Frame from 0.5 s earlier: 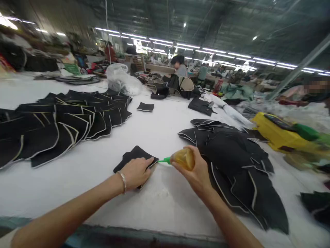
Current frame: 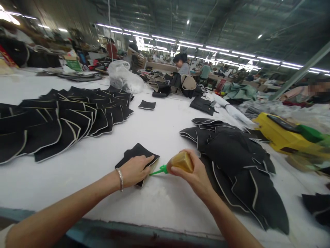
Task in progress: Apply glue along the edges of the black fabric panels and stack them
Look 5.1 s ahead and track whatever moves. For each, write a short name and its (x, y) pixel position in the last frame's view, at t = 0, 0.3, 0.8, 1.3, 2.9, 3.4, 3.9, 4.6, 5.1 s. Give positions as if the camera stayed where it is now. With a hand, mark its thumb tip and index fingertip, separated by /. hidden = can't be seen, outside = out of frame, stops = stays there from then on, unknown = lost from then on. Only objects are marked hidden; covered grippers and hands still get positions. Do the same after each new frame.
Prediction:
glue bottle with green nozzle: (180, 163) (179, 168) (176, 174) (182, 165) hidden hidden (224, 155) (234, 158) (220, 166)
black fabric panel: (137, 161) (137, 161) (138, 162) (137, 161) (148, 104) stops
black fabric panel: hidden hidden hidden hidden hidden hidden hidden (164, 142) (143, 176)
left hand: (150, 165)/(155, 159) (150, 165)/(154, 157) (150, 166)/(154, 157) (150, 165)/(154, 158) (146, 102)/(146, 105) (148, 102)/(147, 105) (184, 134)/(185, 122) (166, 146)/(164, 146) (141, 170)/(140, 163)
right hand: (172, 167)/(180, 154) (171, 171)/(179, 158) (170, 178)/(177, 162) (175, 169)/(183, 155) unknown

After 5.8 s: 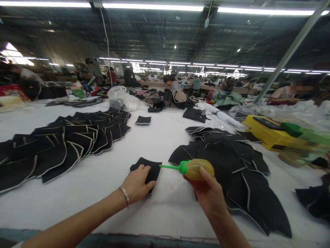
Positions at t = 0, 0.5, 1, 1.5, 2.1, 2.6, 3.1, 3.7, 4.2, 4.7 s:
glue bottle with green nozzle: (197, 169) (198, 170) (182, 163) (176, 159) (179, 158) (180, 162) (177, 166) (175, 171) (177, 168) (181, 161)
left hand: (153, 180)/(150, 173) (155, 180)/(154, 171) (150, 170)/(158, 163) (152, 171)/(157, 163) stops
right hand: (200, 167)/(197, 161) (196, 169)/(198, 161) (175, 166)/(184, 152) (168, 162)/(175, 150) (172, 161)/(180, 151) (172, 162)/(181, 154) (171, 166)/(178, 158) (169, 171)/(175, 162) (170, 173)/(177, 162) (174, 164)/(182, 153)

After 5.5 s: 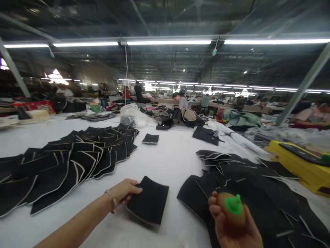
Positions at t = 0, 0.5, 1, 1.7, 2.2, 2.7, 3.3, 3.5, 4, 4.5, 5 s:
glue bottle with green nozzle: (231, 209) hidden hidden (268, 217) (262, 218) (245, 217) (226, 223) (209, 228) (185, 217) (187, 214) (187, 218)
black fabric panel: (149, 200) (150, 159) (151, 138) stops
black fabric panel: (192, 194) (192, 194) (192, 194) (197, 213) (148, 217) (142, 215) (138, 213) stops

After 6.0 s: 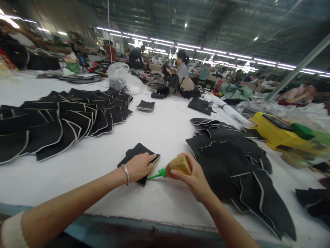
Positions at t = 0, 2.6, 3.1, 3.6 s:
glue bottle with green nozzle: (178, 167) hidden hidden (253, 156)
black fabric panel: (139, 161) (146, 118) (147, 111) (147, 105)
left hand: (152, 163)/(157, 158) (142, 114)/(140, 115) unknown

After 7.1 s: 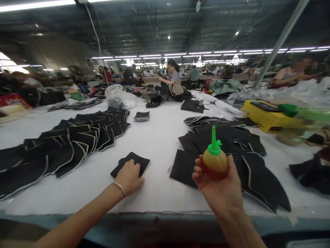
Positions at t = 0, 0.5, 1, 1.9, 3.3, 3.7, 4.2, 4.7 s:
glue bottle with green nozzle: (214, 161) (197, 155) (184, 151) (159, 151) (162, 155) (159, 161) (160, 160) (166, 152)
left hand: (139, 175)/(137, 173) (138, 171)/(136, 169) (143, 165)/(146, 160) (139, 162)/(147, 160) (140, 165)/(146, 160) stops

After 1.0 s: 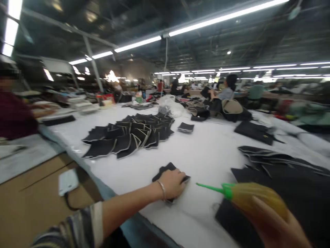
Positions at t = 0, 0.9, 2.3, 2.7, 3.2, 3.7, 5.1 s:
glue bottle with green nozzle: (255, 201) (215, 182) (215, 188) (212, 195) (213, 194) (222, 187) (308, 194)
left hand: (186, 185)/(188, 181) (183, 180)/(189, 181) (183, 184)/(188, 180) (183, 185)/(187, 180) (183, 185)/(187, 180) (184, 185)/(188, 180) (168, 174)/(165, 166)
right hand: (252, 205)/(255, 189) (205, 182)/(217, 168) (206, 188)/(217, 179) (203, 194)/(213, 185) (205, 196)/(214, 184) (212, 189)/(223, 178) (325, 189)/(279, 174)

